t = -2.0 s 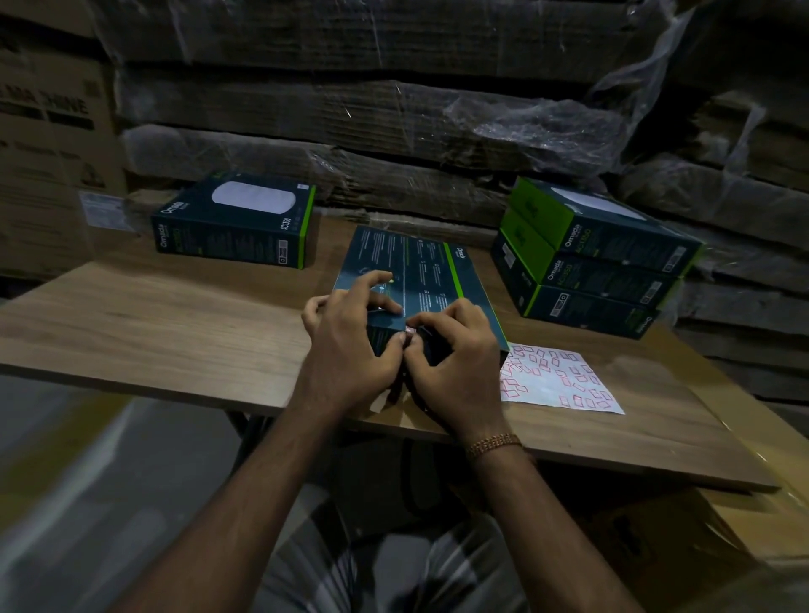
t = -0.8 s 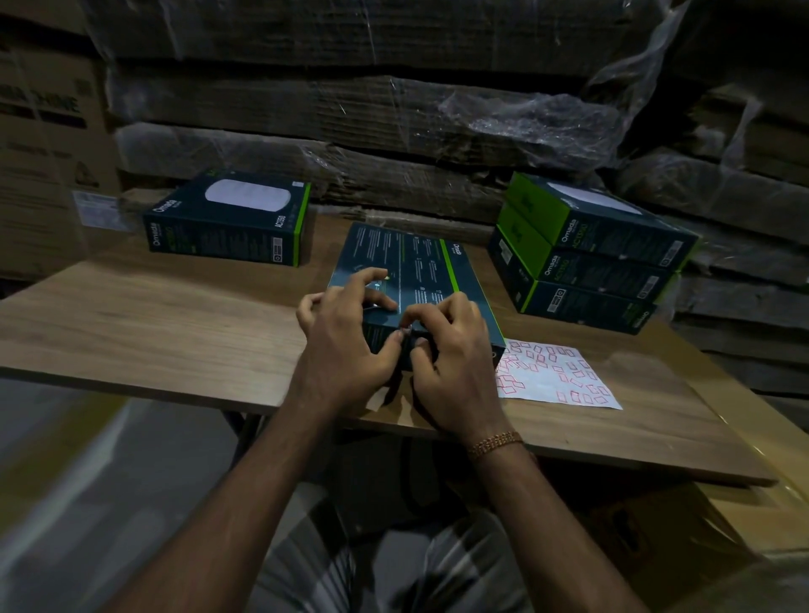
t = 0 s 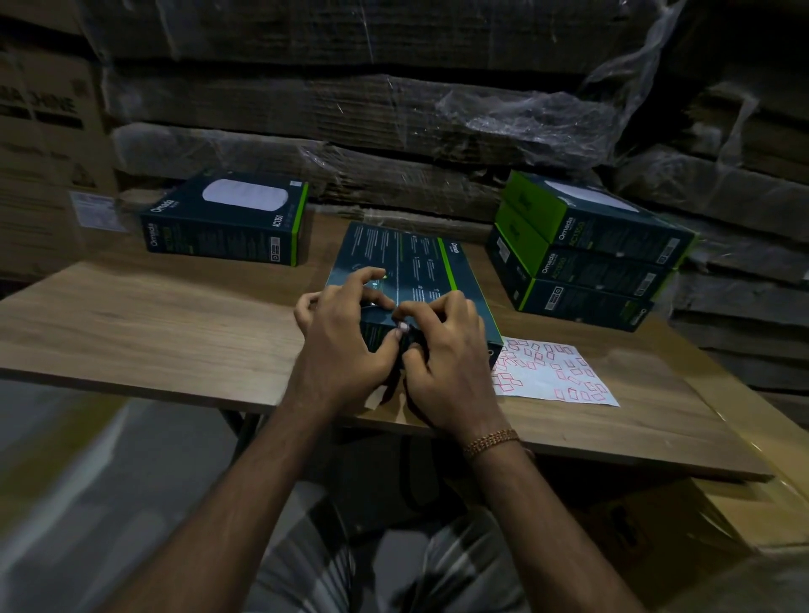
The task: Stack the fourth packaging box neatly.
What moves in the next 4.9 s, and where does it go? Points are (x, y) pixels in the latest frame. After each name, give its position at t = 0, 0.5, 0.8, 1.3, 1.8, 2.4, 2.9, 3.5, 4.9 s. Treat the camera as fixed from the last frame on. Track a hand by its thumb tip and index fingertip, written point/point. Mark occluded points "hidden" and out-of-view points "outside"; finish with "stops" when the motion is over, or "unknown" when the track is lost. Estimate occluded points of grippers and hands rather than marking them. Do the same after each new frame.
right hand: (411, 343)/(402, 309) (417, 341)/(413, 321) (418, 344)/(412, 322) (411, 330)/(413, 320) (411, 329)/(413, 320) (410, 331)/(412, 322) (410, 332)/(412, 322) (410, 329)/(413, 320) (414, 325)/(414, 320)

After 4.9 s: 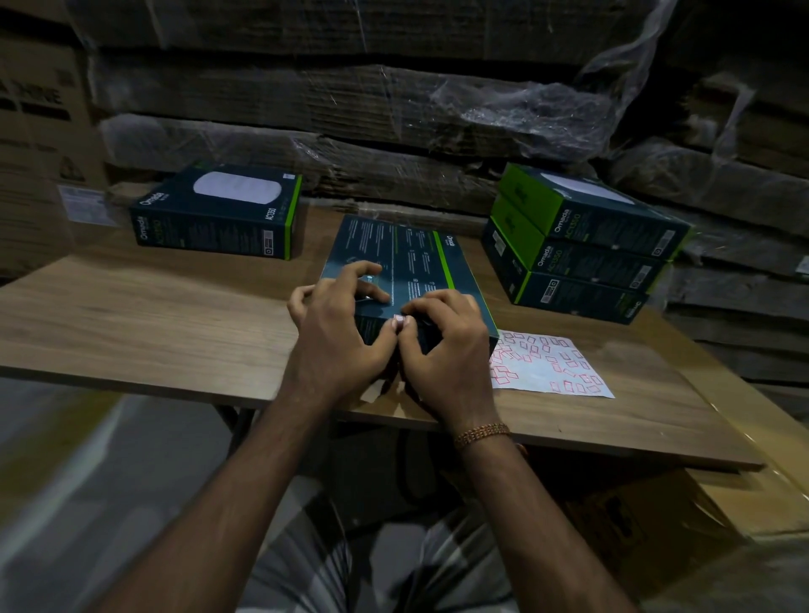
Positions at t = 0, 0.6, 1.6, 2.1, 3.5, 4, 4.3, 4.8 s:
left hand: (395, 319)/(377, 267) (388, 321)/(376, 269) (397, 300)/(377, 262) (361, 295)/(369, 261) (365, 296)/(371, 264) (386, 303)/(378, 264) (399, 316)/(377, 262) (393, 324)/(386, 269)

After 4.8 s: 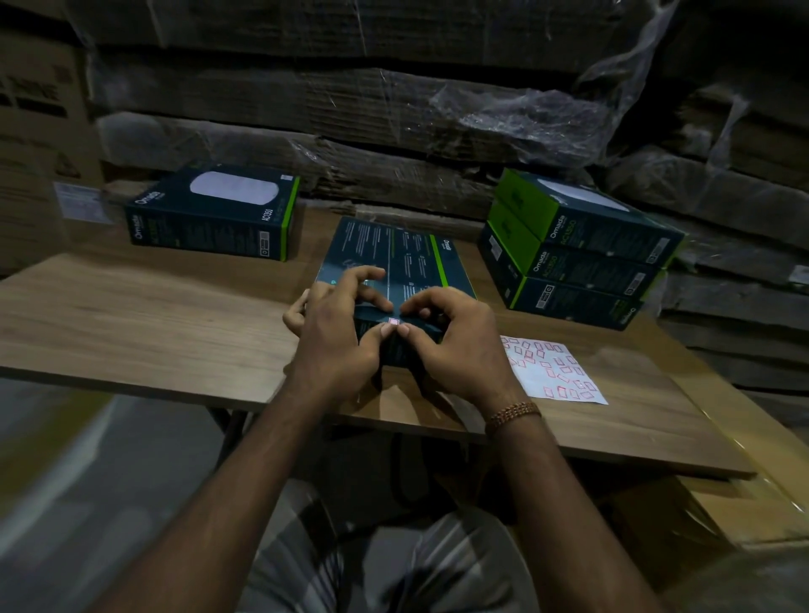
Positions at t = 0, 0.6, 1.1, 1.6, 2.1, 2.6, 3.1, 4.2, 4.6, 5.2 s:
left hand: (388, 327)/(381, 272) (398, 328)/(369, 267) (395, 330)/(369, 267) (395, 329)/(371, 268) (395, 328)/(368, 268) (394, 328)/(370, 270) (396, 326)/(369, 268) (393, 328)/(380, 270) (407, 328)/(375, 268) (389, 326)/(378, 271)
right hand: (402, 324)/(407, 308) (409, 328)/(393, 306) (409, 328)/(391, 305) (408, 328)/(386, 304) (411, 331)/(403, 315) (414, 334)/(403, 320) (414, 333)/(402, 318) (411, 332)/(400, 309) stops

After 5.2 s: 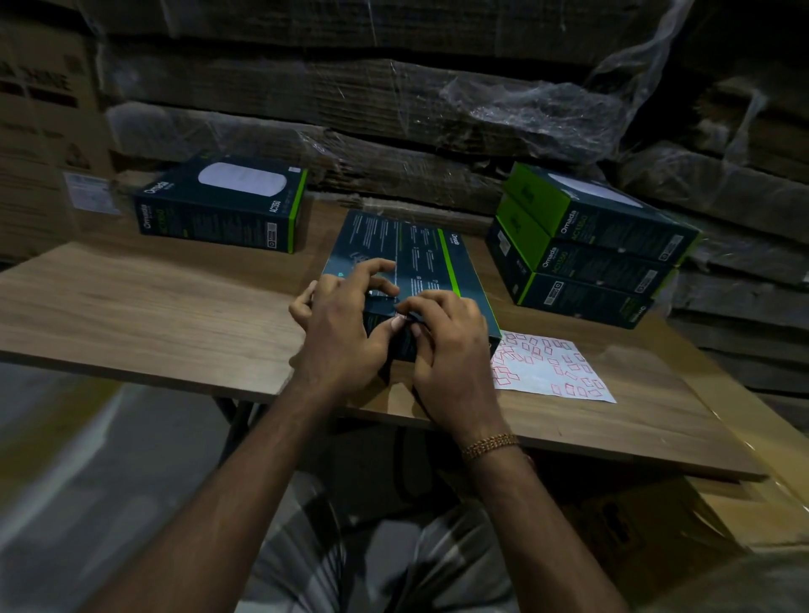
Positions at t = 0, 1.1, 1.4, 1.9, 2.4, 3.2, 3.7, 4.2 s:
teal and green Omada box: (402, 277) (403, 278) (403, 278) (400, 279) (399, 295) (400, 263) (493, 181) (497, 172)
left hand: (396, 319)/(386, 264) (396, 337)/(385, 258) (409, 341)/(364, 232) (358, 325)/(310, 270) (319, 321)/(309, 294) (254, 332)/(275, 320) (451, 247)/(491, 268) (480, 181)/(443, 216)
right hand: (420, 330)/(406, 305) (422, 331)/(414, 305) (419, 334)/(417, 309) (413, 339)/(431, 299) (390, 381)/(433, 319) (394, 332)/(473, 289) (482, 208)/(513, 248) (576, 170)/(727, 133)

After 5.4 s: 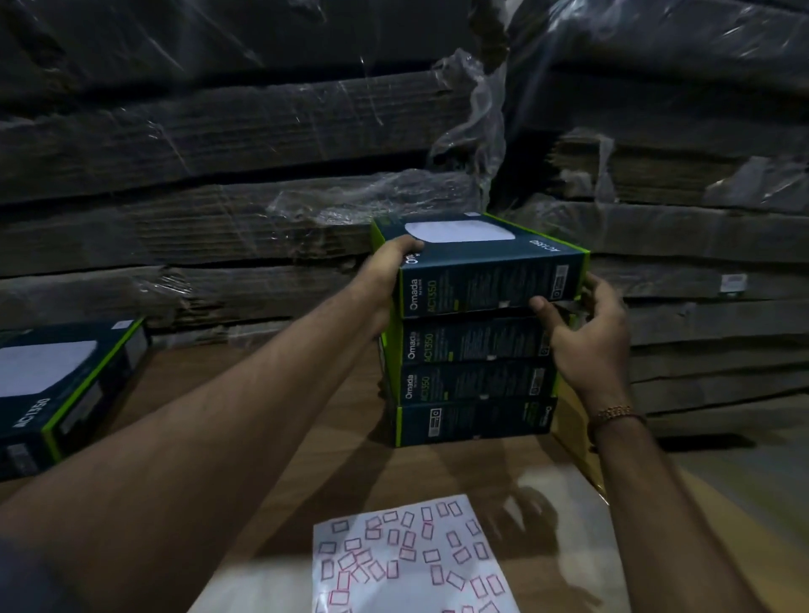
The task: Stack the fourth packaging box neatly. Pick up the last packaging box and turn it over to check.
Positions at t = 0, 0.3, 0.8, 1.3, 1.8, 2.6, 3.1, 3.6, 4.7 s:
teal and green Omada box: (53, 389) (53, 389) (53, 389) (53, 389) (53, 389) (53, 389) (53, 389) (77, 385) (150, 435)
left hand: (420, 248)/(424, 266) (422, 250)/(430, 272) (458, 308)/(405, 262) (443, 314)/(418, 279) (441, 316)/(422, 287) (264, 373)/(255, 345) outside outside outside
right hand: (536, 299)/(569, 277) (537, 304)/(563, 285) (547, 327)/(581, 301) (545, 331)/(582, 296) (556, 336)/(587, 299) (399, 373)/(407, 356) outside/(21, 441) outside/(6, 413) outside/(57, 574)

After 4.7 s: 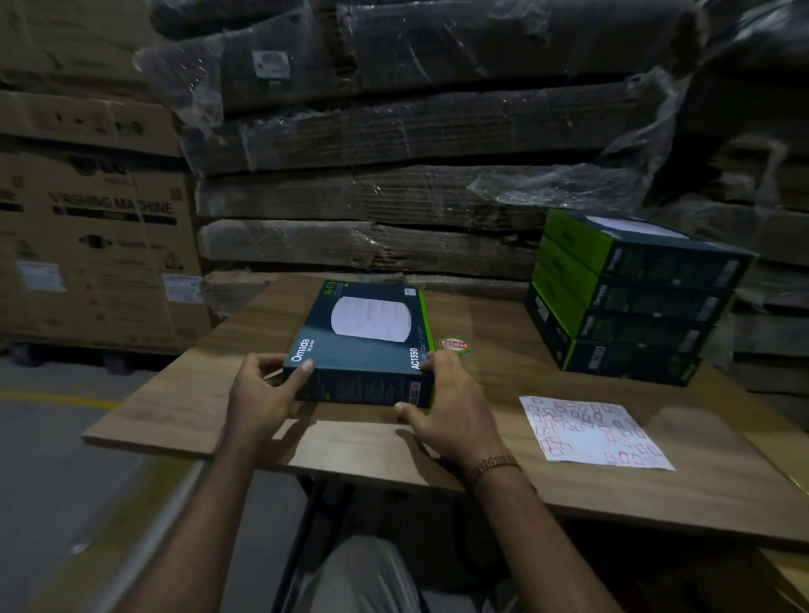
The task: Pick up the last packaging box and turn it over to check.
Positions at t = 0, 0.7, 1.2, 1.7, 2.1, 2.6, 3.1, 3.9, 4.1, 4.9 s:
teal and green Omada box: (364, 339) (409, 370) (417, 370) (438, 329) (439, 329) (409, 340) (377, 358) (351, 327) (367, 338) (354, 372)
left hand: (312, 362)/(288, 361) (373, 497)/(329, 396) (363, 436)/(299, 348) (370, 378)/(307, 315) (373, 372)/(312, 316) (431, 316)/(411, 351) (366, 346)/(326, 379) (420, 358)/(238, 378) (412, 362)/(217, 368) (319, 367)/(207, 370)
right hand: (396, 406)/(423, 369) (451, 509)/(477, 418) (480, 465)/(508, 390) (521, 408)/(585, 315) (522, 406)/(585, 317) (483, 429)/(537, 330) (474, 447)/(506, 357) (428, 415)/(442, 355) (417, 413)/(419, 358) (437, 442)/(464, 395)

